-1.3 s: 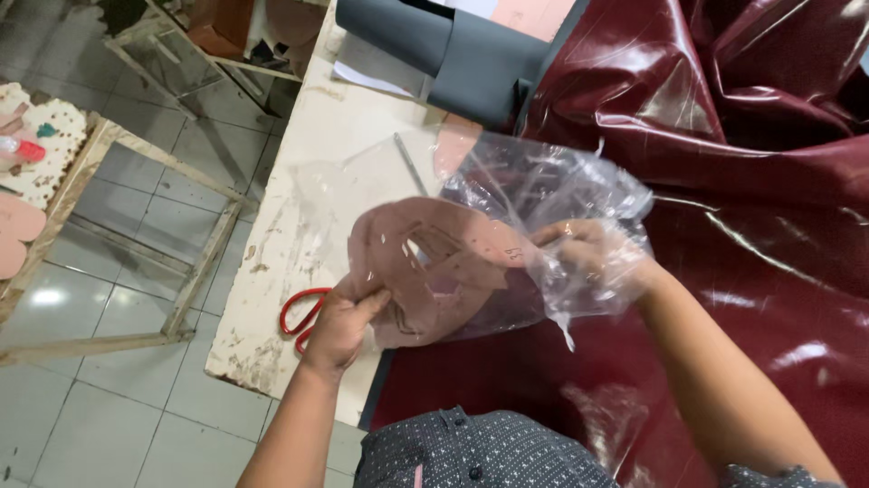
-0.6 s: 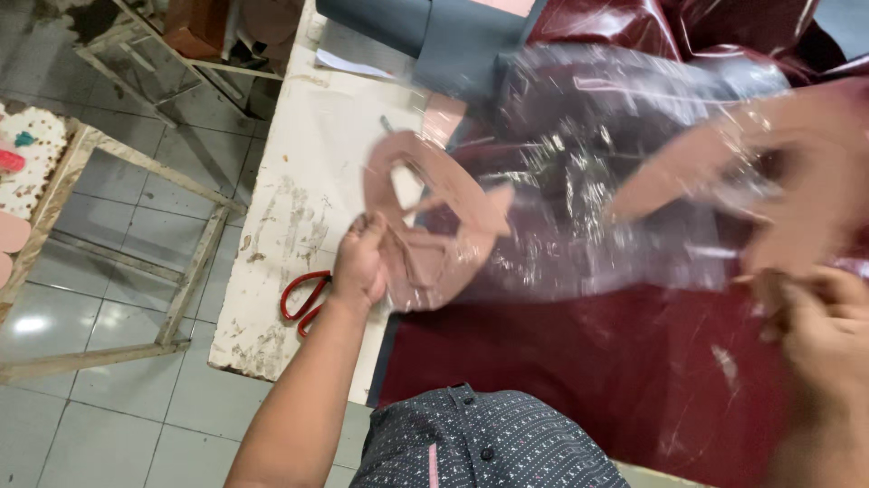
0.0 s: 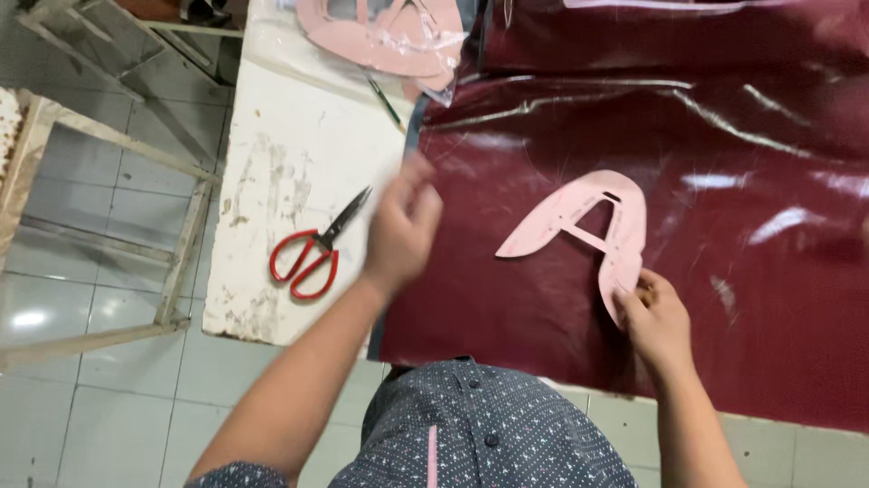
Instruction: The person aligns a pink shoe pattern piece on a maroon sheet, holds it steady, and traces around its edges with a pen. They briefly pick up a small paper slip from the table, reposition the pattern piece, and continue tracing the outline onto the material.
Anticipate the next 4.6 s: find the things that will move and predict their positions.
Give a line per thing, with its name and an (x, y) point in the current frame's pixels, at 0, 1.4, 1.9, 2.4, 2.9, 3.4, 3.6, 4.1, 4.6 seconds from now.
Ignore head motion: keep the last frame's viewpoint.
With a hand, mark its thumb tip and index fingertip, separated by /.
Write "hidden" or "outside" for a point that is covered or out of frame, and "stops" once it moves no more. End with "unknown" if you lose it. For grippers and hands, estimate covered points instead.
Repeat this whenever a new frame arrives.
pink A-shaped shoe pattern piece: (591, 228) (464, 282) (460, 289) (458, 291) (461, 296) (488, 301) (481, 278) (456, 294) (459, 290)
left hand: (429, 202)/(424, 177) (384, 323)/(392, 301) (393, 337)/(399, 307) (386, 328)/(401, 308) (396, 342)/(398, 314) (389, 332)/(396, 310) (394, 340)/(395, 308) (390, 334)/(401, 297) (384, 337)/(396, 305)
right hand: (620, 292)/(631, 276) (524, 346)/(523, 311) (521, 346)/(519, 313) (521, 347)/(519, 317) (501, 344)/(516, 327) (462, 368)/(468, 319) (522, 320)/(548, 285) (504, 348)/(514, 315) (515, 345)/(517, 314)

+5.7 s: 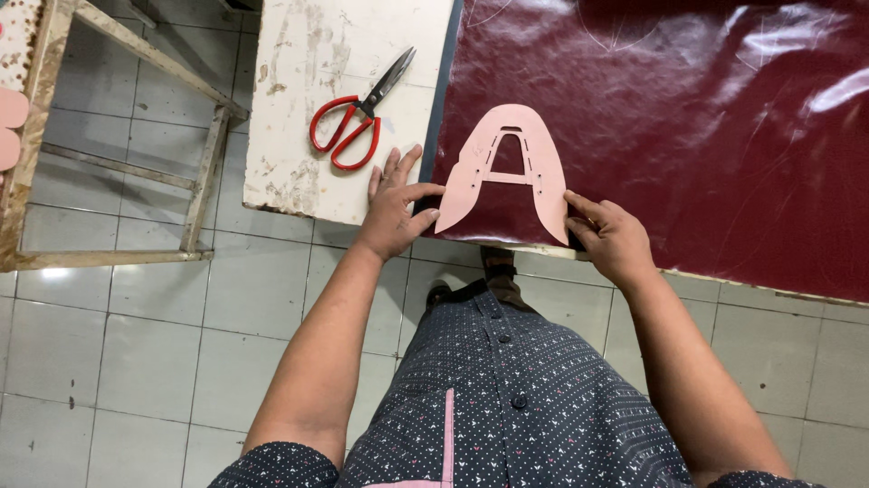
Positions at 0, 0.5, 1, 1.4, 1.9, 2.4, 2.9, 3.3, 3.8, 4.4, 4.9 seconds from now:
left hand: (437, 219)/(445, 195) (441, 220)/(446, 197) (438, 217)/(445, 193) (442, 220)/(448, 192) (442, 218)/(449, 191) (443, 219)/(450, 191) (441, 219)/(443, 193) (437, 214)/(446, 195) (443, 214)/(448, 193) (453, 202)/(463, 193) (551, 216)/(534, 164)
right hand: (569, 223)/(569, 194) (571, 224)/(569, 195) (571, 223)/(571, 194) (571, 224)/(570, 193) (572, 221)/(570, 192) (572, 223)/(571, 194) (571, 222)/(570, 193) (572, 224)/(570, 194) (572, 223)/(570, 192) (572, 221)/(569, 192) (586, 197)/(585, 172)

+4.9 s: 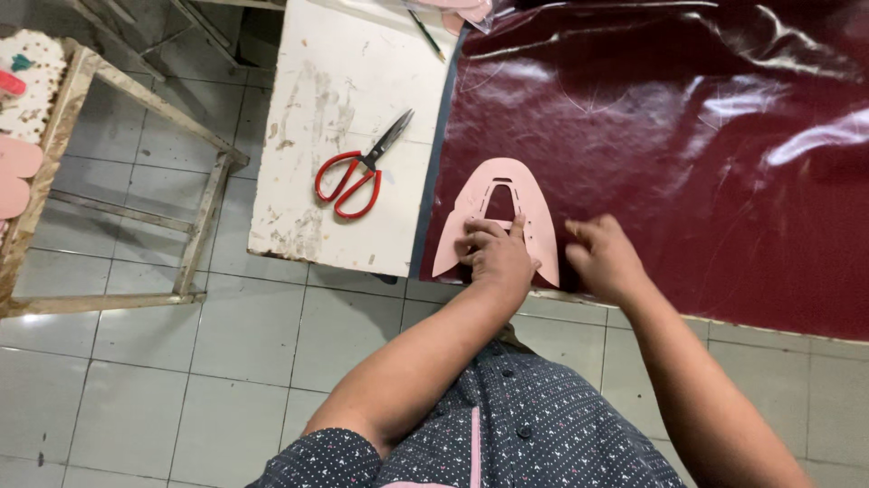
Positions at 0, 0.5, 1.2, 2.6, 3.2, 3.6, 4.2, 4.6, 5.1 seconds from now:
thin gold tracing pen: hidden hidden hidden hidden hidden (556, 220) (456, 218) hidden hidden
left hand: (538, 262)/(521, 214) (538, 261)/(521, 213) (537, 259)/(522, 212) (433, 260)/(437, 238) (443, 261)/(456, 253) (527, 285)/(532, 234) (524, 279)/(519, 231) (524, 275)/(523, 234) (522, 270)/(523, 237)
right hand: (571, 245)/(568, 222) (542, 227)/(555, 192) (541, 231)/(545, 195) (541, 238)/(547, 202) (540, 236)/(547, 199) (550, 227)/(550, 196) (451, 237)/(441, 210) (427, 247)/(425, 245) (439, 249)/(432, 244)

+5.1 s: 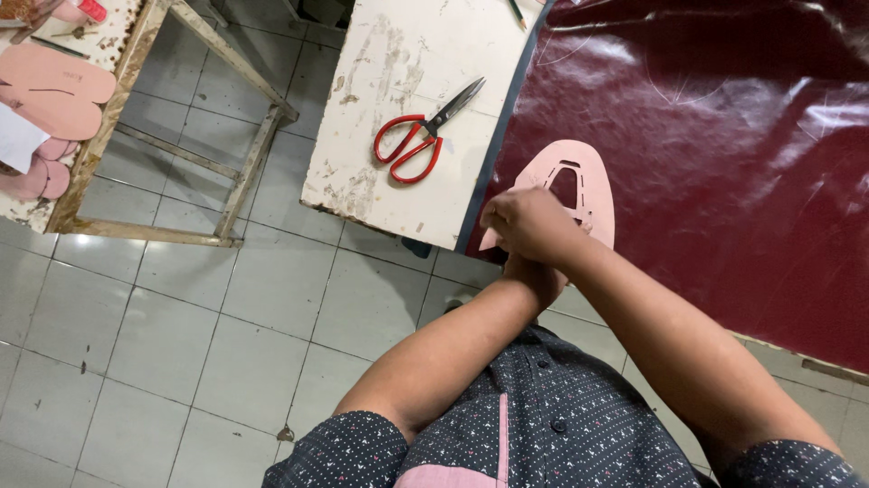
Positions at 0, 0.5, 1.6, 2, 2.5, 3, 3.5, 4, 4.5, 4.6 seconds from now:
thin gold tracing pen: hidden hidden (627, 264) (626, 285) (622, 284) (604, 231) (599, 259) (628, 261) (616, 221) (616, 220)
left hand: (574, 261)/(581, 227) (573, 274)/(588, 223) (573, 270)/(588, 224) (572, 266)/(589, 224) (571, 266)/(588, 223) (565, 268)/(569, 203) (562, 270)/(556, 202) (543, 238)/(542, 203) (517, 219)/(540, 209) (516, 220)/(538, 208)
right hand: (494, 226)/(488, 220) (533, 150)/(536, 151) (628, 267)/(633, 265) (630, 288)/(634, 284) (621, 287)/(630, 284) (598, 236)/(606, 234) (600, 260)/(603, 256) (630, 263)/(636, 258) (603, 223)/(600, 217) (603, 222)/(601, 216)

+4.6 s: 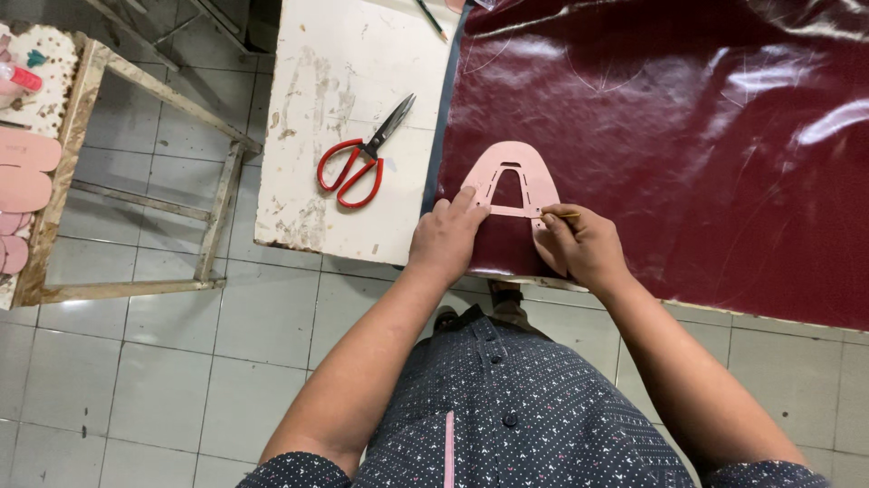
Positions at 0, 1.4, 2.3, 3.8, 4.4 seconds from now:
thin gold tracing pen: (561, 214) (505, 173) (514, 206) (501, 186) (489, 193)
left hand: (466, 228)/(486, 213) (468, 222)/(478, 212) (468, 221)/(473, 211) (463, 211)/(470, 198) (464, 211)/(468, 200)
right hand: (548, 218)/(547, 212) (503, 177)/(504, 175) (504, 214)/(502, 206) (492, 192)/(489, 187) (486, 203)/(487, 196)

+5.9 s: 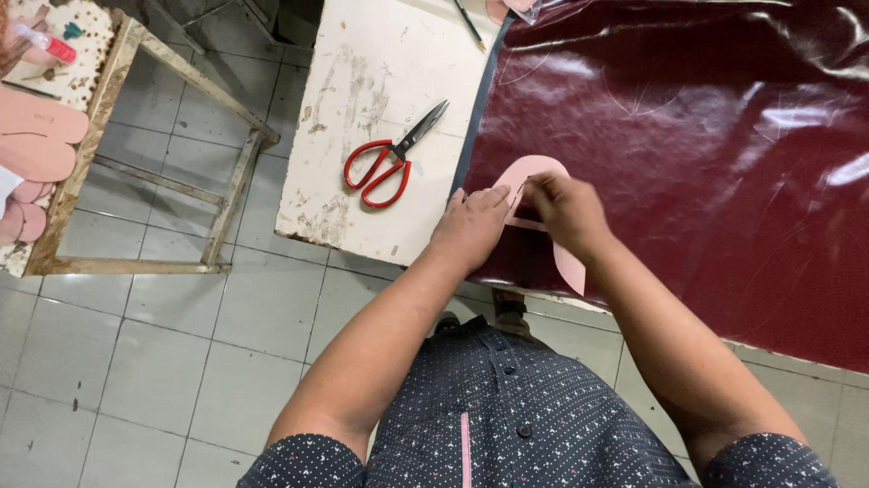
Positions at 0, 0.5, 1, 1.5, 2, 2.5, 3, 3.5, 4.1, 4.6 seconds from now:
thin gold tracing pen: (530, 184) (538, 174) (571, 161) (545, 174) (576, 180) (560, 200) (562, 209) (592, 218) (581, 236) (593, 229)
left hand: (500, 220)/(506, 202) (497, 216)/(512, 194) (496, 217)/(518, 192) (496, 216)/(517, 191) (498, 218)/(528, 206) (501, 227)/(531, 219) (501, 225)/(531, 217) stops
right hand: (528, 190)/(523, 190) (537, 179)/(537, 181) (555, 165)/(552, 164) (544, 174)/(544, 167) (565, 182)/(565, 179) (559, 200)/(559, 194) (557, 214)/(559, 207) (577, 218)/(577, 215) (573, 236)/(573, 232) (603, 227)/(589, 222)

